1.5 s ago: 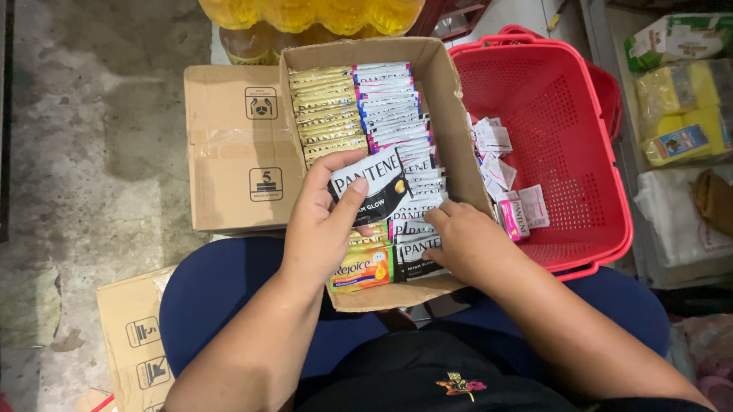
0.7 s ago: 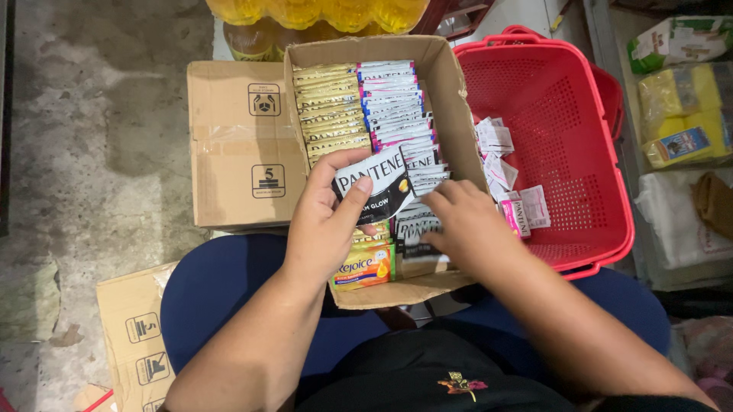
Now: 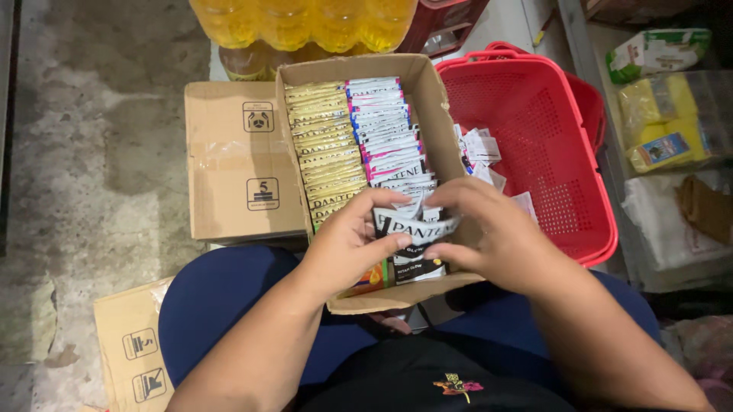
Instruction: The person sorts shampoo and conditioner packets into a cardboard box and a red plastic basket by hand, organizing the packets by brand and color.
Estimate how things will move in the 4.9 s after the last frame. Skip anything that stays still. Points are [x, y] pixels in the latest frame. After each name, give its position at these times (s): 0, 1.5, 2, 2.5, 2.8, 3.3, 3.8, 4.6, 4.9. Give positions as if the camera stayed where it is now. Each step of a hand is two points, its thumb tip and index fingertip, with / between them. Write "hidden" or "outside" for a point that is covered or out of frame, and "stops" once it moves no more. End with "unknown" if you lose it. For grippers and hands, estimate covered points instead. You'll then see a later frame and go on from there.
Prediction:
black and white Pantene sachet: [415, 232] [400, 206] [415, 252] [420, 261] [416, 256] stops
pink and white Pantene sachet: hidden hidden hidden hidden hidden hidden hidden [505, 221] [480, 237]
left hand: [405, 240]/[406, 199] [382, 211]/[391, 195] [401, 252]/[399, 238] [407, 292]/[402, 271] [407, 294]/[405, 267] [408, 295]/[405, 266] [410, 294]/[409, 263] [229, 148]/[231, 141] [180, 180]/[187, 168]
right hand: [434, 254]/[436, 206] [436, 206]/[440, 190] [423, 260]/[418, 248] [432, 244]/[429, 227] [431, 203]/[411, 162] [418, 215]/[406, 170] [415, 202]/[433, 141] [504, 184]/[509, 169] [484, 224]/[477, 200]

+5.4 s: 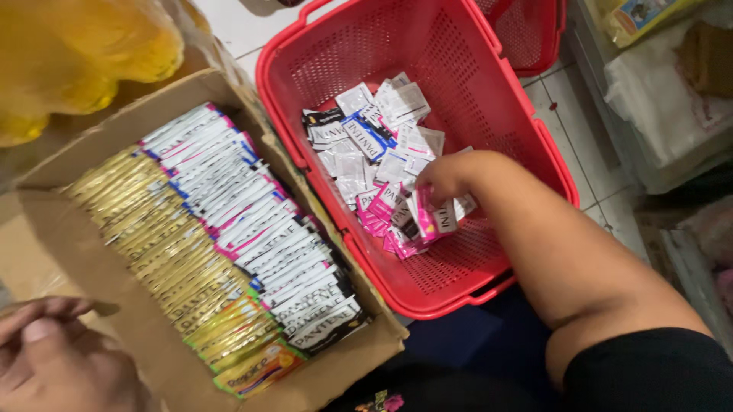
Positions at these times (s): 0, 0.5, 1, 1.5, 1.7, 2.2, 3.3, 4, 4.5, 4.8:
pink and white Pantene sachet: [435, 214] outside [289, 359] [325, 344] [324, 358] [331, 347] [335, 350] hidden hidden hidden
green and white Pantene sachet: hidden hidden hidden [29, 406] outside [126, 390] [295, 360] [312, 370] outside outside
pink and white Pantene sachet: hidden hidden hidden hidden hidden hidden [161, 356] [174, 351] [217, 346] [237, 345]
pink and white Pantene sachet: hidden [306, 392] [244, 345] [73, 350] [77, 358] [147, 326] [132, 333] [143, 327] [196, 317] [205, 323]
left hand: [48, 333]/[52, 323] outside/[262, 340] [314, 356]/[328, 311] [137, 343]/[143, 301] [137, 346]/[145, 303] [202, 337]/[225, 301] [179, 343]/[208, 294] [192, 339]/[222, 296] [240, 336]/[239, 295] [243, 347]/[253, 308]
right hand: [435, 212]/[424, 202] [356, 394]/[318, 355] [311, 353]/[315, 324] [350, 307]/[341, 295] [335, 338]/[329, 326] [353, 328]/[329, 309] [340, 304]/[345, 287] [360, 339]/[337, 305] [321, 327]/[322, 300] [294, 338]/[299, 316]

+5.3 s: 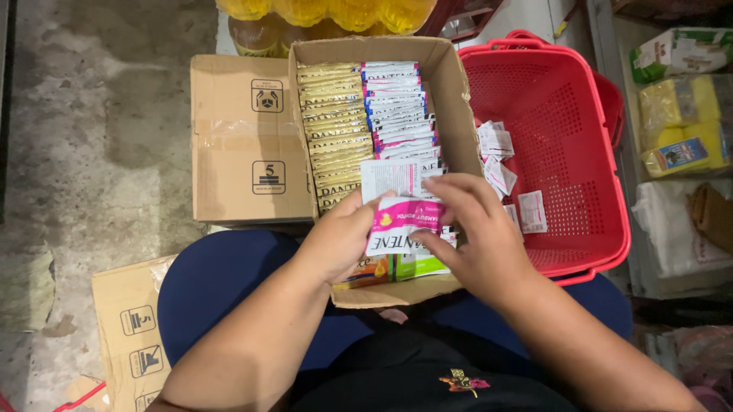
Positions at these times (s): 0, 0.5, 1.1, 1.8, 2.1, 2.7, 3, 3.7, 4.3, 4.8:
pink and white Pantene sachet: [405, 225] [445, 233] [429, 257] [417, 257] [433, 262] [433, 262] hidden hidden hidden hidden
pink and white Pantene sachet: [392, 183] [401, 200] [338, 169] [368, 179] [409, 227] [452, 204] [425, 254] [430, 252] [425, 261] [425, 261]
bunch of pink Pantene sachets: hidden hidden hidden hidden hidden hidden hidden hidden [494, 224] [458, 221]
left hand: [383, 194]/[401, 184] [414, 231]/[417, 189] [358, 174]/[367, 152] [351, 173]/[383, 161] [397, 201]/[415, 180] [427, 238]/[430, 213] [403, 204]/[397, 172] [421, 274]/[420, 253] [446, 245]/[442, 183] [436, 243]/[433, 182]
right hand: [414, 236]/[428, 184] [446, 219]/[464, 175] [450, 259]/[439, 242] [424, 265]/[428, 242] [447, 234]/[437, 205] [463, 217]/[463, 190] [448, 250]/[444, 236] [443, 248]/[435, 234] [500, 213]/[490, 215] [459, 214]/[465, 168]

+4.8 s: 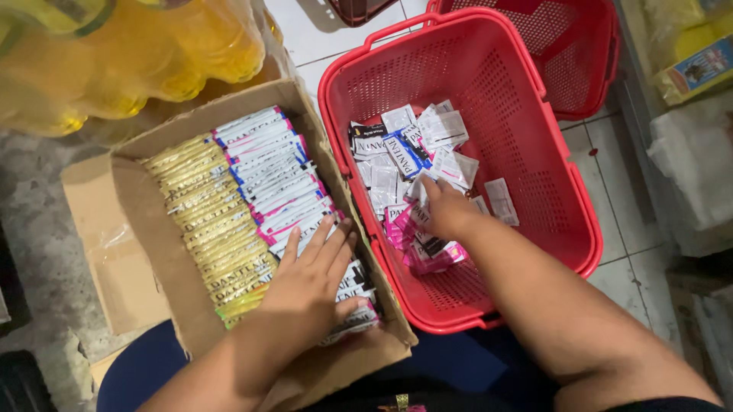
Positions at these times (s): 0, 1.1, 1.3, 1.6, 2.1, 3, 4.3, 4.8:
bunch of pink Pantene sachets: [421, 238] [423, 244] [444, 223] [506, 214] [377, 291] [295, 276] [201, 294] [63, 307]
black and white Pantene sachet: hidden hidden hidden hidden hidden [377, 387] [261, 345] [253, 389]
black and white Pantene sachet: hidden hidden hidden hidden hidden hidden [241, 301] [102, 297]
pink and white Pantene sachet: hidden hidden hidden hidden hidden [334, 296] [251, 335] [145, 316]
left hand: [365, 304]/[350, 234] [367, 296]/[357, 234] [370, 295]/[363, 234] [381, 273]/[373, 216] [389, 310]/[390, 267] [290, 281]/[306, 260] [237, 321]/[232, 268] [95, 322]/[78, 267]
right hand: [421, 230]/[420, 174] [419, 226]/[410, 213] [441, 226]/[440, 198] [496, 221]/[489, 191] [380, 317]/[373, 286] [421, 336]/[411, 299] [344, 311]/[348, 254] [301, 360]/[296, 333]

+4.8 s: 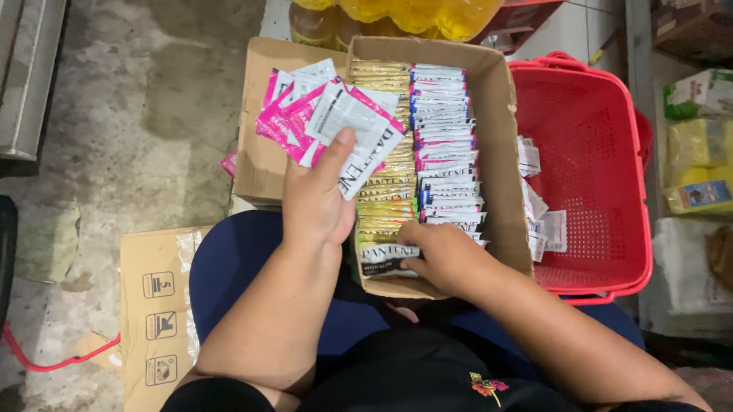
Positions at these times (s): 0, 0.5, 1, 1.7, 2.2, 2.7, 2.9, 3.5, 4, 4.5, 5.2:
bunch of pink Pantene sachets: [321, 114] [326, 122] [331, 126] [381, 148] [383, 147] [407, 149] [337, 120] [321, 118] [330, 119] [349, 126] [311, 123]
black and white Pantene sachet: [389, 259] [379, 258] [377, 245] [386, 255] [386, 255] [386, 255] [386, 255] hidden hidden hidden hidden
black and white Pantene sachet: [347, 121] [352, 129] [357, 135] [417, 165] [429, 164] [455, 183] [447, 198] [380, 256] [374, 240] [384, 257] hidden
pink and white Pantene sachet: [369, 151] [372, 160] [377, 162] [405, 205] [417, 205] [409, 212] [381, 161] [365, 154] [370, 161] [399, 166] [384, 259]
pink and white Pantene sachet: hidden hidden hidden hidden hidden [418, 164] [345, 129] [324, 126] [331, 132] [355, 139] [324, 145]
left hand: [347, 134]/[331, 94] [355, 140]/[340, 105] [358, 146]/[351, 117] [414, 184]/[410, 139] [419, 182]/[416, 139] [424, 191]/[418, 153] [372, 142]/[358, 113] [355, 140]/[340, 109] [365, 145]/[351, 113] [383, 155]/[372, 125] [341, 142]/[326, 112]
right hand: [404, 265]/[403, 242] [396, 256]/[385, 239] [390, 253]/[385, 218] [442, 184]/[443, 169] [456, 189]/[454, 179] [474, 175]/[487, 144] [467, 209]/[461, 162] [392, 265]/[390, 234] [383, 251]/[383, 218] [421, 184]/[419, 169] [395, 263]/[382, 229]

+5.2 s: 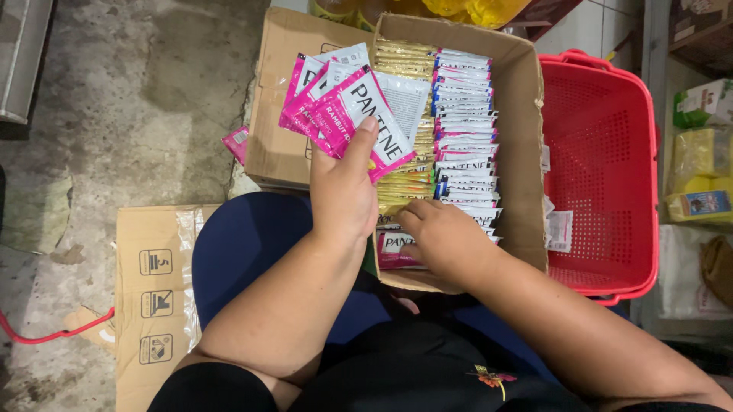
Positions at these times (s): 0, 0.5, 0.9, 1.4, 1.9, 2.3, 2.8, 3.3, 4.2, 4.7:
bunch of pink Pantene sachets: [338, 101] [344, 98] [358, 101] [398, 117] [348, 103] [367, 111] [406, 129] [413, 131] [365, 100] [386, 116]
pink and white Pantene sachet: [400, 248] [391, 219] [396, 240] [407, 250] hidden hidden hidden hidden hidden hidden
pink and white Pantene sachet: [360, 124] [367, 126] [379, 131] [435, 162] [404, 251] [400, 252] [406, 255] [406, 255] hidden hidden
black and white Pantene sachet: [401, 105] [408, 108] [421, 113] [437, 108] [385, 110] [410, 124] [458, 159] [457, 185] [396, 231] [405, 246]
pink and white Pantene sachet: hidden hidden hidden hidden [330, 115] [355, 118] [402, 138] [411, 142] [372, 124] [444, 167]
left hand: [369, 123]/[353, 91] [376, 126]/[362, 94] [376, 130]/[371, 101] [425, 151]/[425, 129] [370, 125]/[366, 104] [393, 136]/[386, 113] [432, 159]/[435, 134] [438, 170]/[440, 139] [355, 124]/[377, 103] [384, 126]/[392, 108]
right hand: [408, 253]/[397, 218] [404, 229]/[403, 207] [397, 237]/[398, 199] [445, 178]/[453, 157] [411, 257]/[412, 232] [407, 236]/[412, 210] [481, 187]/[488, 163] [479, 192]/[494, 161] [402, 243]/[402, 206] [441, 190]/[448, 169]

